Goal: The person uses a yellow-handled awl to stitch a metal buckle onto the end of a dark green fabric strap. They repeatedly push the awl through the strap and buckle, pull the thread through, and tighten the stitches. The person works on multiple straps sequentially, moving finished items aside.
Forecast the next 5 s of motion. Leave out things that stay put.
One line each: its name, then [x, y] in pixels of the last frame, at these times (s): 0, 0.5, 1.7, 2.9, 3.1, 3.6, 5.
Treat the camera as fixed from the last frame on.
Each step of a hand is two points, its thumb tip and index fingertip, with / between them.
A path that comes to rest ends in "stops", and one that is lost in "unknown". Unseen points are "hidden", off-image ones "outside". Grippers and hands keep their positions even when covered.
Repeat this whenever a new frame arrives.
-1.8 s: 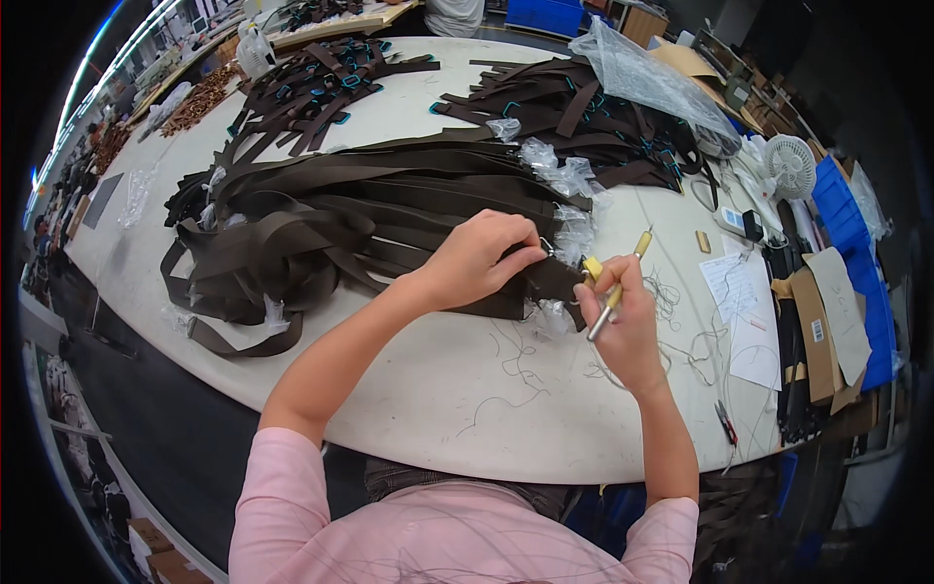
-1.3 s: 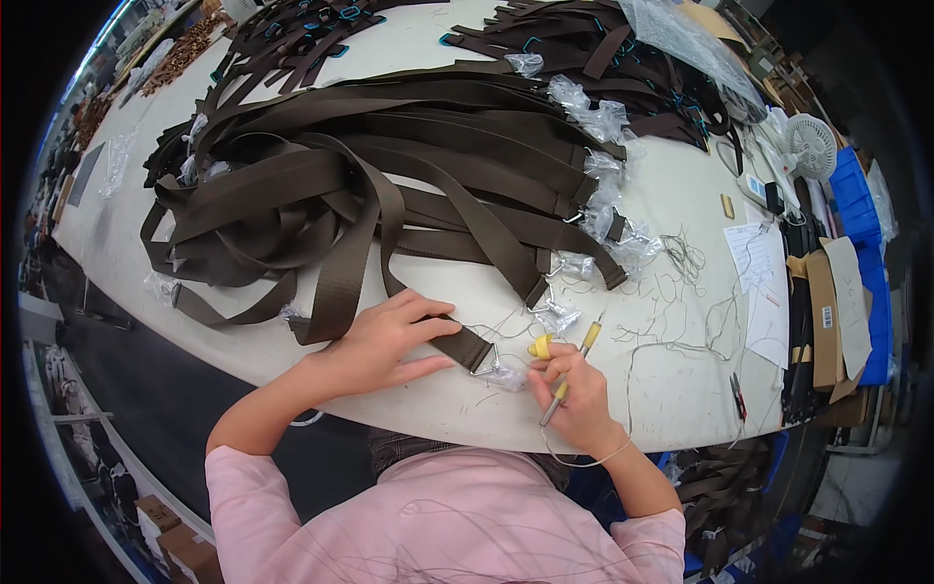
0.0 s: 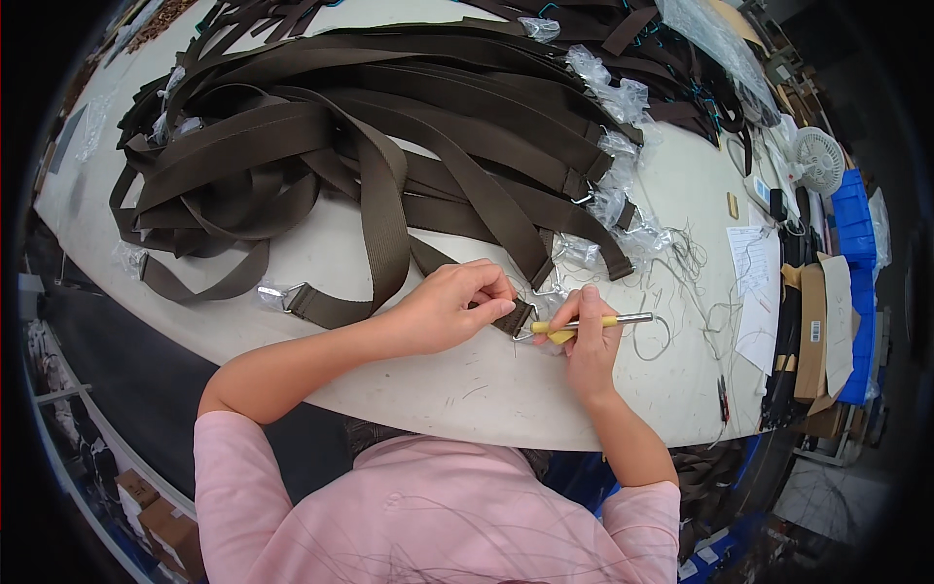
yellow-handled awl: [590, 323] [584, 321] [613, 312] [573, 321] [573, 321] [566, 321] [580, 320]
left hand: [511, 304]/[499, 305] [508, 291]/[500, 297] [484, 305]/[493, 290] [494, 313]/[483, 307] [496, 319]/[485, 312] [493, 310]/[484, 306] [483, 314]/[477, 308]
right hand: [595, 286]/[558, 328] [583, 285]/[549, 323] [629, 275]/[583, 311] [570, 284]/[541, 324] [572, 284]/[544, 324] [558, 286]/[532, 322] [585, 280]/[551, 322]

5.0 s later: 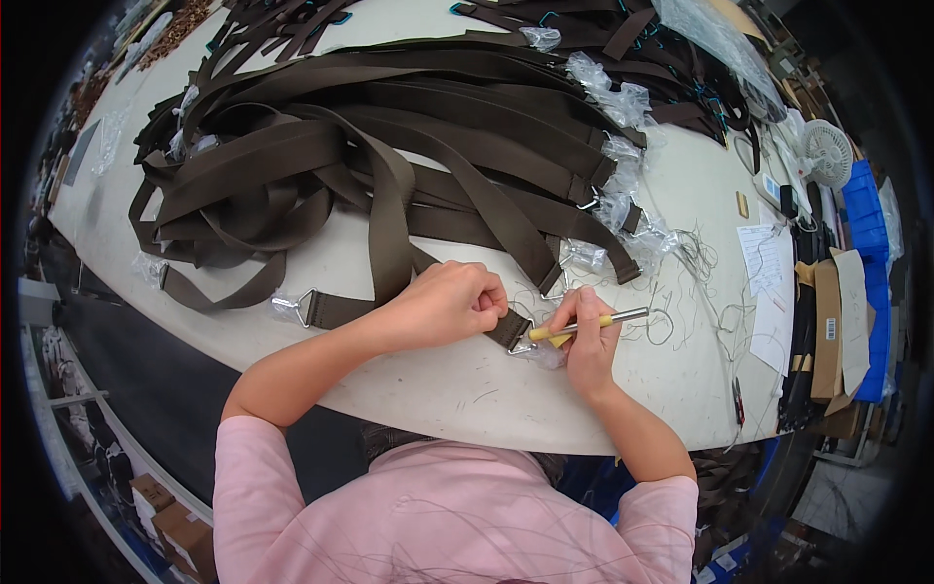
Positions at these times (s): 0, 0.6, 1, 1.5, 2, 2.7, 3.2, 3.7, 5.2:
yellow-handled awl: [588, 324] [588, 319] [589, 317] [586, 318] [588, 318] [579, 313] [579, 315] [615, 330] [596, 318]
dark green strap with buckle: [504, 328] [506, 327] [510, 332] [508, 330] [509, 330] [497, 328] [500, 329] [497, 328] [516, 305]
left hand: [494, 320]/[488, 314] [494, 322]/[492, 314] [497, 323]/[496, 313] [499, 321]/[496, 313] [499, 315]/[498, 309] [504, 308]/[507, 304] [505, 305]/[505, 300] [466, 324]/[494, 307] [508, 316]/[499, 310]
right hand: [593, 284]/[561, 327] [579, 284]/[555, 320] [580, 282]/[557, 319] [577, 282]/[555, 319] [585, 281]/[563, 319] [579, 280]/[552, 312] [575, 280]/[551, 311] [619, 311]/[593, 306] [604, 279]/[568, 324]

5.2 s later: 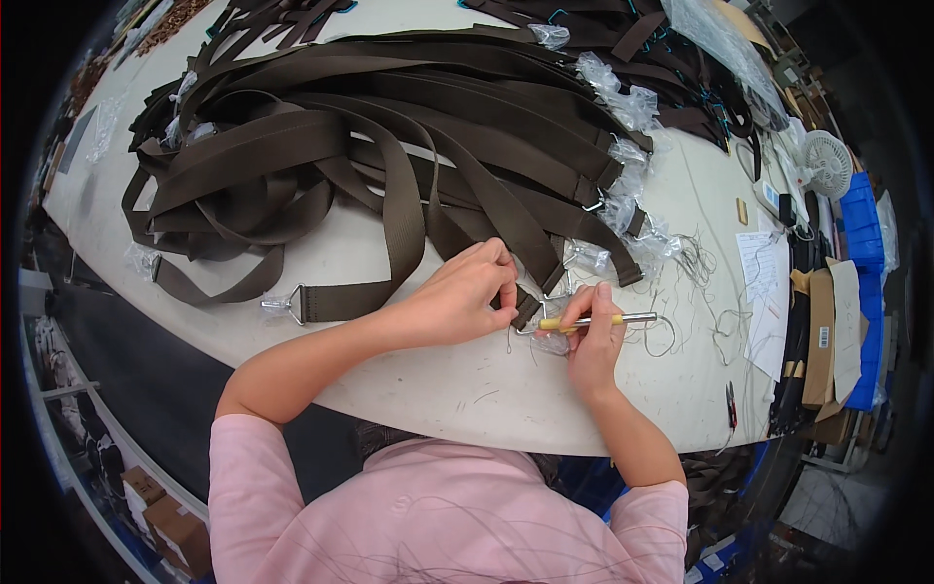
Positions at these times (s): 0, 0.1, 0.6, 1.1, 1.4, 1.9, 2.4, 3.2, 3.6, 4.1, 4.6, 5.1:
yellow-handled awl: [597, 320] [591, 321] [582, 320] [577, 319] [578, 319] [621, 317] [605, 315] [601, 312] [603, 311] [602, 311] [601, 311] [627, 317]
dark green strap with buckle: [517, 305] [516, 306] [516, 305] [517, 306] [517, 307] [512, 306] [525, 305] [527, 325] [530, 327] [531, 327] [531, 327] [522, 326]
left hand: [508, 316]/[499, 309] [504, 315]/[496, 309] [496, 315]/[493, 307] [497, 315]/[493, 308] [499, 314]/[494, 306] [497, 302]/[506, 291] [520, 319]/[521, 305] [507, 329]/[515, 320] [518, 328]/[523, 320] [514, 330]/[523, 321] [514, 328]/[523, 321] [503, 347]/[514, 326]
right hand: [606, 281]/[568, 325] [600, 282]/[562, 323] [583, 283]/[549, 318] [575, 285]/[544, 317] [575, 285]/[544, 316] [627, 280]/[593, 314] [607, 278]/[573, 316] [592, 279]/[566, 317] [592, 278]/[566, 317] [592, 277]/[566, 316] [592, 277]/[566, 316] [631, 279]/[589, 319]

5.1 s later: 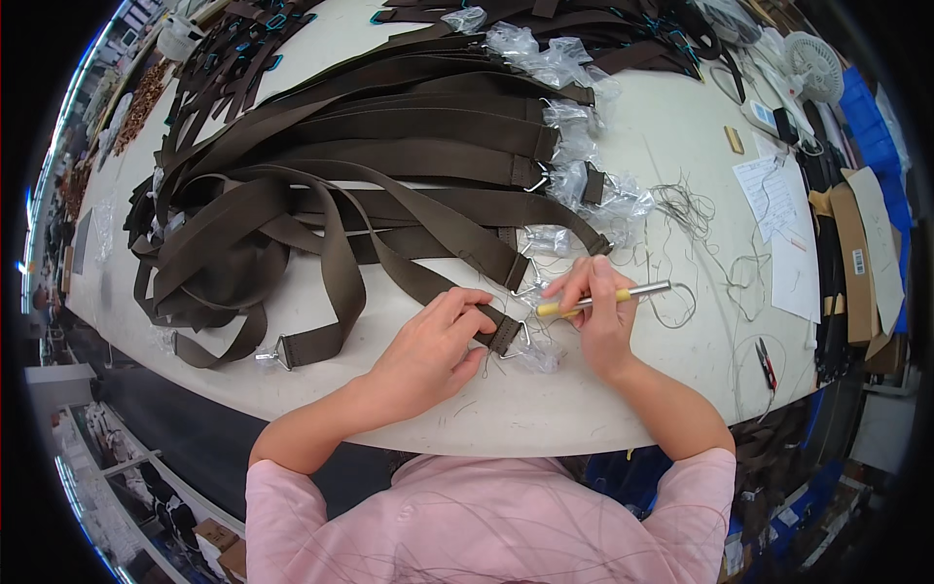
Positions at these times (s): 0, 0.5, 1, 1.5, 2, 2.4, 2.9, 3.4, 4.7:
yellow-handled awl: [603, 299] [581, 317] [587, 317] [580, 320] [577, 320] [578, 320] [577, 320] [608, 298] [580, 304]
left hand: [478, 356]/[482, 333] [484, 342]/[500, 310] [491, 340]/[485, 333] [489, 327]/[516, 316] [490, 330]/[515, 316] [490, 329]/[516, 316] [491, 329]/[512, 316] [500, 320]/[489, 301] [499, 314]/[503, 305]
right hand: [595, 257]/[561, 309] [579, 274]/[551, 321] [591, 274]/[558, 321] [568, 280]/[551, 328] [563, 283]/[545, 328] [562, 283]/[545, 330] [564, 282]/[547, 328] [604, 255]/[578, 303] [555, 270]/[544, 309]

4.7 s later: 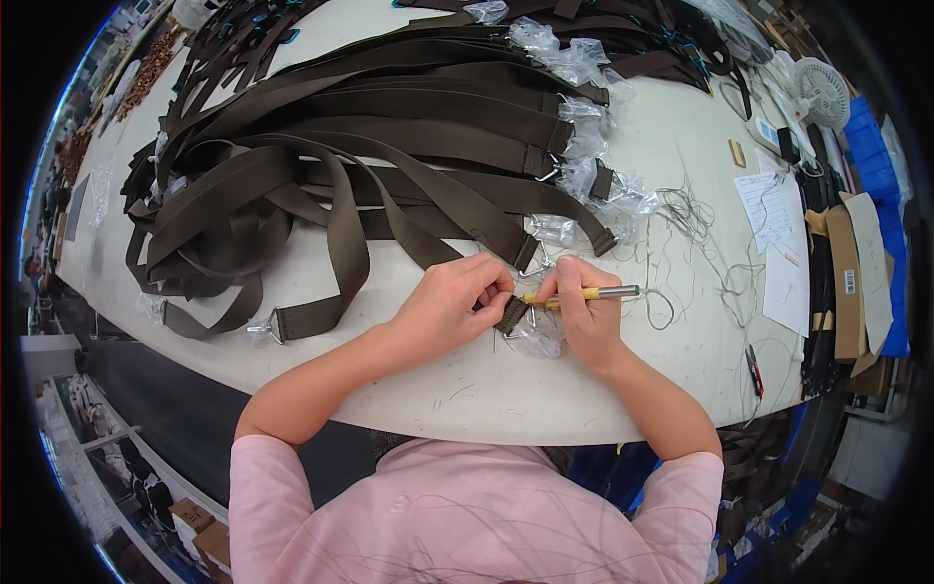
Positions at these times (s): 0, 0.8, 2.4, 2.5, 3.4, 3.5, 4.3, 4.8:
yellow-handled awl: [581, 293] [584, 325] [574, 315] [579, 313] [553, 340] [574, 344] [536, 267] [562, 317]
dark green strap with buckle: [505, 312] [480, 315] [385, 247] [388, 250] [499, 200] stops
dark green strap with buckle: [511, 242] [511, 242] [511, 242] [511, 242] [500, 239] [502, 242] [399, 258] [481, 293]
left hand: [500, 299]/[505, 290] [470, 322]/[471, 287] [391, 228]/[415, 213] [392, 233]/[415, 216] [471, 238]/[504, 206] [473, 240]/[502, 212] [399, 294]/[423, 264] [479, 313]/[472, 281]
right hand: [560, 258]/[545, 297] [547, 317]/[548, 294] [542, 316]/[554, 320] [549, 314]/[561, 318] [531, 339]/[541, 331] [552, 337]/[563, 331] [505, 274]/[513, 268] [539, 324]/[545, 315]

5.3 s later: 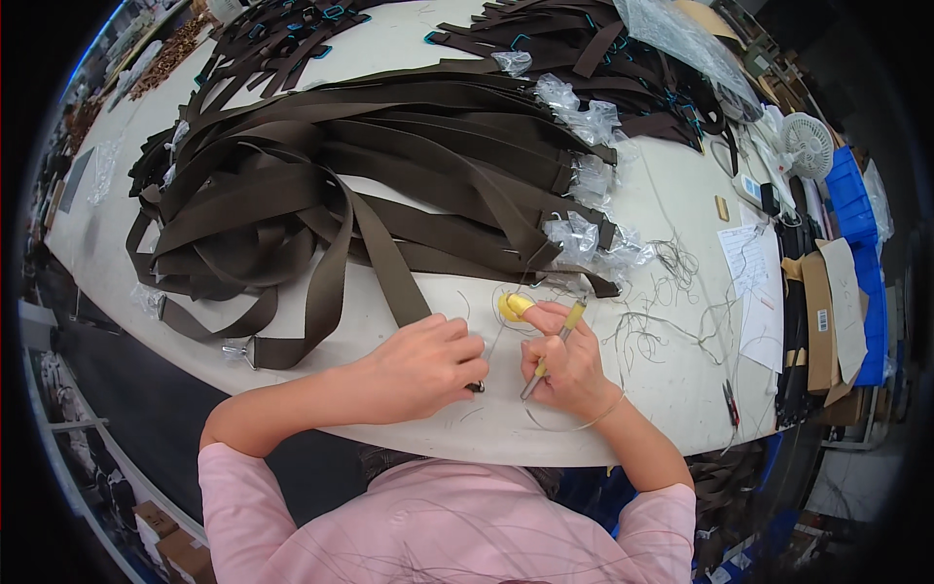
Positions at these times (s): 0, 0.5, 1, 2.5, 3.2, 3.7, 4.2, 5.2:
yellow-handled awl: [553, 350] [543, 349] [544, 319] [642, 355] [565, 362] [536, 361] [538, 370] [551, 366]
dark green strap with buckle: [450, 368] [462, 337] [424, 319] [435, 326] [447, 309] stops
left hand: [466, 400]/[466, 378] [472, 338]/[463, 324] [444, 307]/[436, 303] [435, 319]/[446, 301] [499, 370]/[498, 362] [473, 371]/[496, 365] [496, 319]/[501, 308] [502, 334]/[520, 342]
right hand: [530, 359]/[538, 354] [525, 352]/[529, 347] [516, 322]/[522, 325] [610, 331]/[627, 345] [535, 353]/[546, 360] [516, 364]/[521, 363] [507, 369]/[518, 379] [518, 360]/[529, 371]

